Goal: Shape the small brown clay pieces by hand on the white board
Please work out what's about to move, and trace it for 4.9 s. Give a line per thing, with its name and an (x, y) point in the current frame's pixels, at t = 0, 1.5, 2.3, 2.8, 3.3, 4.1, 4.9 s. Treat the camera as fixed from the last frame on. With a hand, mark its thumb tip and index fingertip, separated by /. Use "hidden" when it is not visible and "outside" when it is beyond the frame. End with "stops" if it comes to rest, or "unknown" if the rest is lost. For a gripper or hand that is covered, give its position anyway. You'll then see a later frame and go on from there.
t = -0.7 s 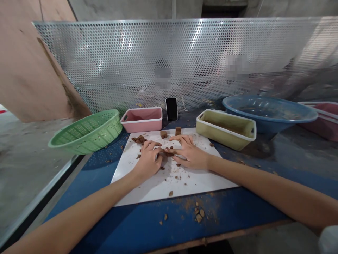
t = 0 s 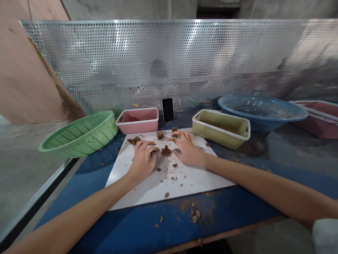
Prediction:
right hand: (170, 150)/(166, 140) (166, 155)/(171, 154) (168, 157)/(166, 148) (167, 153)/(167, 154) (168, 151)/(170, 154) (169, 157)/(162, 143) (169, 160)/(164, 147)

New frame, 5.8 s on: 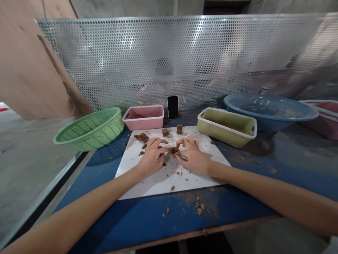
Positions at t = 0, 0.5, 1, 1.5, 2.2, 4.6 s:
right hand: (176, 156)/(175, 160) (177, 154)/(175, 158) (176, 155)/(175, 157) (176, 151)/(176, 142) (180, 151)/(178, 152) (195, 130)/(193, 131)

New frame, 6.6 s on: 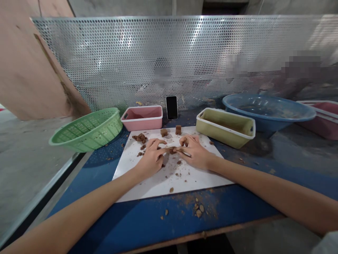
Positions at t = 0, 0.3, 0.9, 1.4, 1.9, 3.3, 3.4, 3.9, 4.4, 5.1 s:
left hand: (159, 153)/(172, 151) (158, 152)/(170, 142) (154, 149)/(161, 141) (154, 150)/(162, 142) (155, 150)/(162, 143) (155, 150)/(162, 144) (155, 150)/(162, 144) (156, 150)/(163, 145) (156, 150)/(163, 144) (157, 150)/(160, 142)
right hand: (178, 152)/(175, 153) (178, 150)/(176, 147) (169, 152)/(169, 139) (171, 154)/(165, 140) (170, 153)/(164, 140) (176, 155)/(167, 149) (175, 156)/(166, 149) (174, 154)/(167, 150) (176, 154)/(166, 150) (178, 149)/(171, 147)

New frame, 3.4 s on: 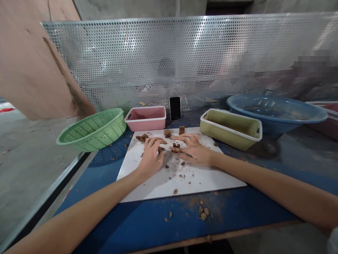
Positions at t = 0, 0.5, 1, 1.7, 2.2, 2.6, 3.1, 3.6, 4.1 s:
left hand: (159, 150)/(166, 145) (160, 150)/(167, 145) (160, 150)/(166, 145) (161, 150)/(164, 142) (168, 149)/(168, 141) (177, 158)/(175, 149) (176, 156)/(174, 159) (176, 155)/(176, 159) (172, 149)/(173, 152)
right hand: (179, 156)/(170, 150) (178, 154)/(170, 151) (180, 155)/(170, 151) (183, 150)/(175, 148) (178, 155)/(174, 146) (178, 160)/(176, 157) (178, 158)/(176, 155) (179, 155)/(175, 155) (185, 142)/(181, 137)

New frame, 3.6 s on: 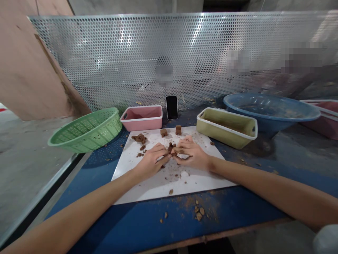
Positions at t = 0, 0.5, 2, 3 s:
left hand: (171, 155)/(172, 159) (167, 150)/(168, 152) (166, 148)/(167, 151) (169, 149)/(168, 151)
right hand: (174, 155)/(170, 156) (180, 142)/(176, 137) (181, 138)/(177, 141) (184, 146)/(181, 147)

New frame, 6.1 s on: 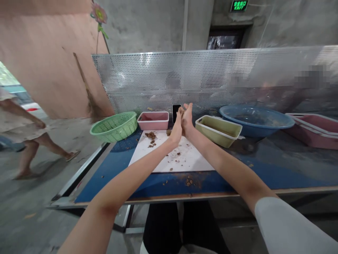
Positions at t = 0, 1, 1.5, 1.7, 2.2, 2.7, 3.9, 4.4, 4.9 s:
left hand: (178, 114)/(181, 106) (174, 136)/(175, 134) (175, 133)/(177, 133) (174, 134)/(173, 131) (173, 136)/(169, 130) (173, 136)/(172, 133) (173, 139)/(172, 134) (172, 141)/(170, 137) (173, 138)/(171, 133)

